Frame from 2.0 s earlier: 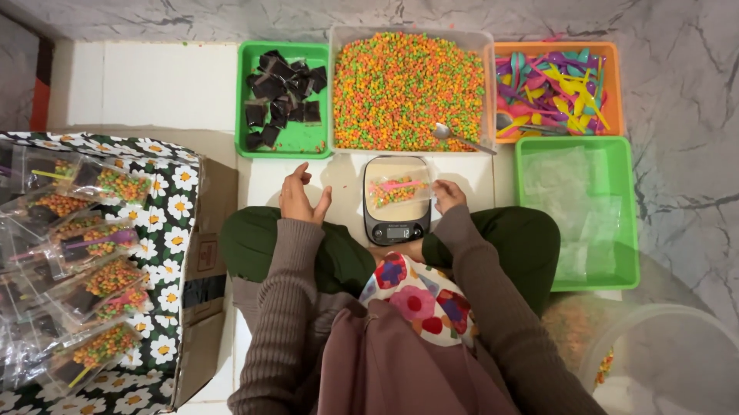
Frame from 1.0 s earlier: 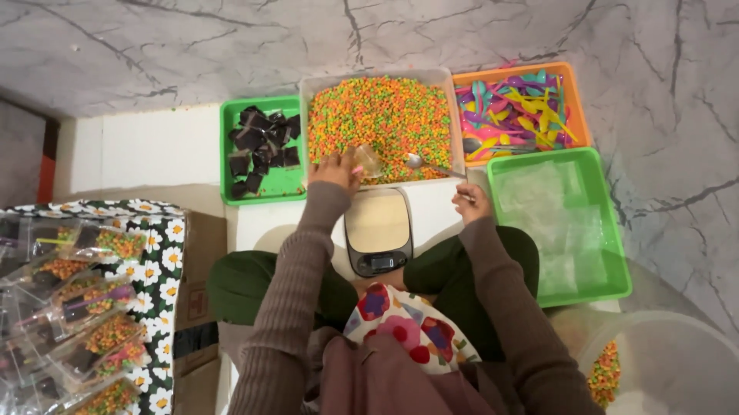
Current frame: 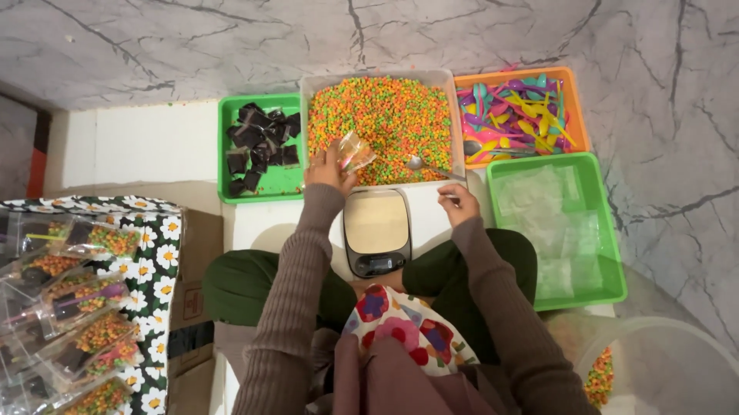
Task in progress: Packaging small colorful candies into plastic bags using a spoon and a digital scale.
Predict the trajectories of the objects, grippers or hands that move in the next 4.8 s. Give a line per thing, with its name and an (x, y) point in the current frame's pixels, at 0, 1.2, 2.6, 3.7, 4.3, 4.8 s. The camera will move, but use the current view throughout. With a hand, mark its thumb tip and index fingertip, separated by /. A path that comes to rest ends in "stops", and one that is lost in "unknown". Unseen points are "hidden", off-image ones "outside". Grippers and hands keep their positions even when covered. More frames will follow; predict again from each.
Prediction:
clear candy bag with pink spoon: (353, 154) (380, 212) (288, 199) (293, 196) (317, 198) (322, 217)
small dark chocolate packet: hidden hidden (238, 122) (231, 190) (274, 208) (281, 213)
left hand: (350, 175)/(337, 141) (280, 215)/(240, 192) (249, 192)/(194, 181) (274, 209)/(229, 177) (306, 217)/(255, 184) (267, 206)/(272, 207)
right hand: (438, 198)/(439, 191) (411, 208)/(418, 201) (240, 137)/(232, 121) (239, 194)/(240, 195) (284, 198)/(279, 192) (286, 205)/(276, 166)

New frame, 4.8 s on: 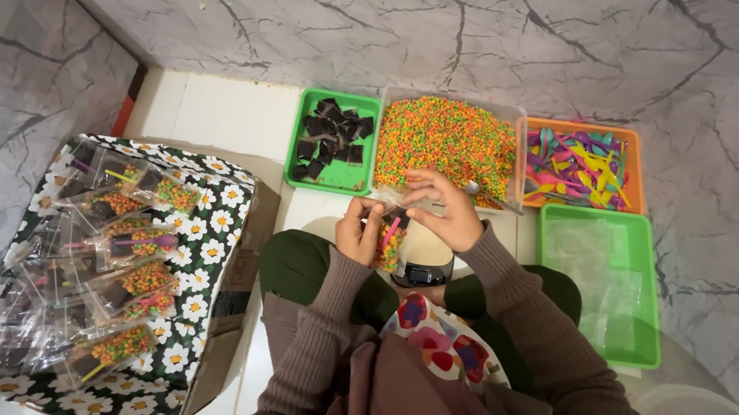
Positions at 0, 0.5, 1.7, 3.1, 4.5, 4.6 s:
clear candy bag with pink spoon: (390, 231) (387, 229) (380, 246) (164, 196) (176, 197) (176, 197)
small dark chocolate packet: (394, 218) (392, 218) (377, 228) (149, 193) hidden hidden
left hand: (379, 208)/(381, 210) (378, 210)/(381, 215) (367, 218)/(368, 214) (168, 206)/(150, 207) (199, 202)/(152, 194) (269, 212)/(241, 192)
right hand: (405, 212)/(406, 172) (401, 222)/(401, 169) (390, 209)/(389, 174) (568, 216)/(581, 202) (570, 246)/(578, 234) (584, 253)/(589, 242)

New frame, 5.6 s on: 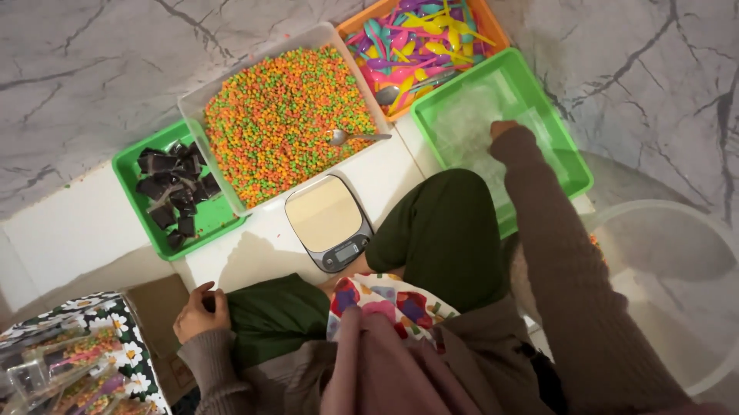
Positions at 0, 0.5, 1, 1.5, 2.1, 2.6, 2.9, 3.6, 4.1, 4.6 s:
clear plastic zip bag: (483, 129) (496, 98) (386, 180) (369, 181) (333, 212) (329, 195) (323, 205) (300, 282) (264, 264) (254, 261)
small yellow plastic spoon: hidden hidden hidden hidden hidden (388, 51) (333, 172) (300, 315) hidden hidden
metal scooping spoon: (353, 136) (353, 136) (353, 136) (353, 136) (353, 136) (353, 136) (353, 136) (353, 136) (348, 152) (344, 139)
left hand: (219, 295)/(213, 287) (234, 275)/(227, 265) (425, 184)/(332, 142) (407, 197)/(345, 145) (355, 214)/(305, 176) (348, 201)/(298, 162) (345, 205)/(292, 164) (331, 276)/(324, 239) (286, 259)/(261, 220) (274, 265)/(243, 229)
right hand: (498, 147)/(499, 140) (520, 105)/(515, 102) (410, 187)/(412, 199) (368, 190)/(348, 155) (390, 107)/(389, 105) (394, 65)/(389, 45) (326, 152)/(330, 144) (302, 263)/(302, 267) (361, 154)/(360, 152) (345, 117)/(349, 117)

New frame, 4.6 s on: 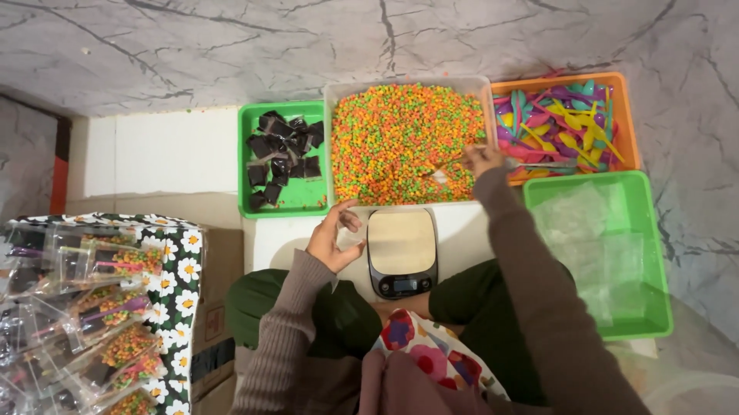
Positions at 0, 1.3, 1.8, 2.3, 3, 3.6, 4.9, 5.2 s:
clear plastic zip bag: (351, 234) (371, 160) (360, 162) (365, 160) (379, 159) (368, 159) (367, 156) (361, 167)
metal scooping spoon: (453, 163) (457, 114) (420, 160) (421, 139) (436, 129) (442, 181) (413, 132) (461, 172)
left hand: (365, 245)/(357, 202) (381, 174)/(368, 131) (372, 176)/(355, 132) (375, 178)/(358, 138) (387, 169)/(375, 129) (377, 173)/(362, 130) (376, 168)/(360, 127) (369, 171)/(366, 141)
right hand: (467, 145)/(469, 147) (499, 108)/(488, 105) (437, 162)/(433, 153) (465, 131)/(457, 130) (476, 121)/(467, 116) (458, 167)/(451, 168) (459, 129)/(453, 124) (484, 177)/(481, 173)

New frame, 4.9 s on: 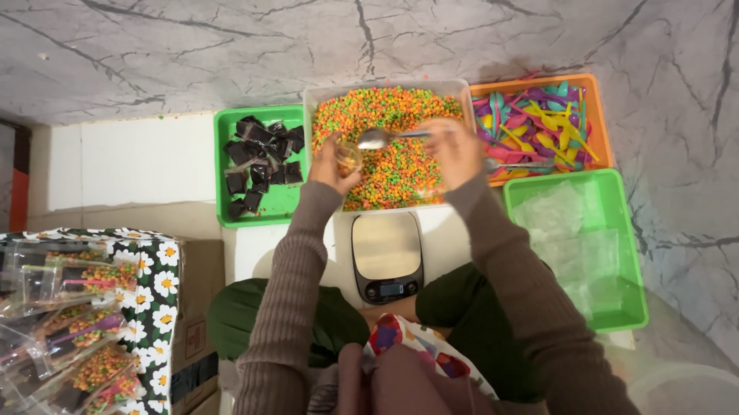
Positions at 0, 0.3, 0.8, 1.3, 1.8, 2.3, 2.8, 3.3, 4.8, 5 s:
clear plastic zip bag: (348, 159) (341, 171) (343, 216) (372, 254) (383, 242) (384, 235) (386, 236) (379, 241) (357, 183) (353, 184)
metal scooping spoon: (393, 136) (442, 170) stops
left hand: (357, 171)/(339, 130) (350, 175)/(345, 144) (355, 204)/(339, 183) (394, 272)/(363, 221) (300, 266)/(275, 244) (299, 263)/(280, 242) (299, 261)/(280, 241) (373, 282)/(336, 229) (368, 204)/(344, 187) (364, 200)/(339, 194)
right hand: (438, 131)/(432, 126) (464, 176)/(462, 172) (474, 202)/(483, 188) (371, 268)/(367, 262) (412, 237)/(415, 233) (420, 225)/(424, 220) (425, 223)/(430, 219) (396, 243)/(399, 239) (466, 233)/(465, 227) (465, 233)/(464, 227)

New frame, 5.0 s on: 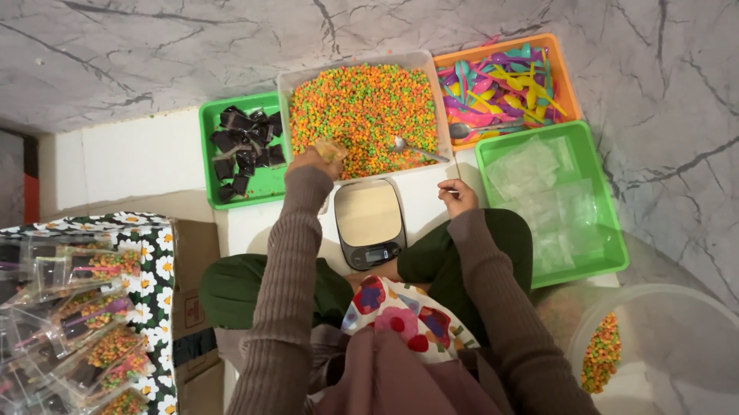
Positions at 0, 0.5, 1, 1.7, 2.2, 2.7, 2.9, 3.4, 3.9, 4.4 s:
clear plastic zip bag: (329, 152) (333, 154) (360, 194) (370, 204) (370, 203) (310, 198) (261, 196) (209, 204) (223, 201) (269, 197)
small yellow plastic spoon: hidden hidden hidden (373, 199) (370, 197) (306, 195) (279, 197) (211, 203) (223, 199) hidden
small dark chocolate packet: hidden hidden hidden hidden hidden hidden hidden (238, 156) (201, 145) (232, 197)
left hand: (338, 162)/(315, 160) (344, 166)/(321, 141) (381, 209)/(337, 159) (308, 220)/(278, 194) (306, 218)/(277, 195) (319, 218)/(269, 176) (268, 201)/(213, 171) (205, 201)/(145, 192) (215, 198)/(158, 186) (272, 215)/(223, 177)
right hand: (441, 192)/(439, 187) (433, 189)/(430, 183) (373, 191)/(370, 186) (401, 199)/(406, 191) (402, 196)/(409, 189) (307, 192)/(310, 190) (244, 197)/(242, 192) (239, 173)/(229, 164) (203, 156)/(193, 142) (242, 195)/(200, 152)

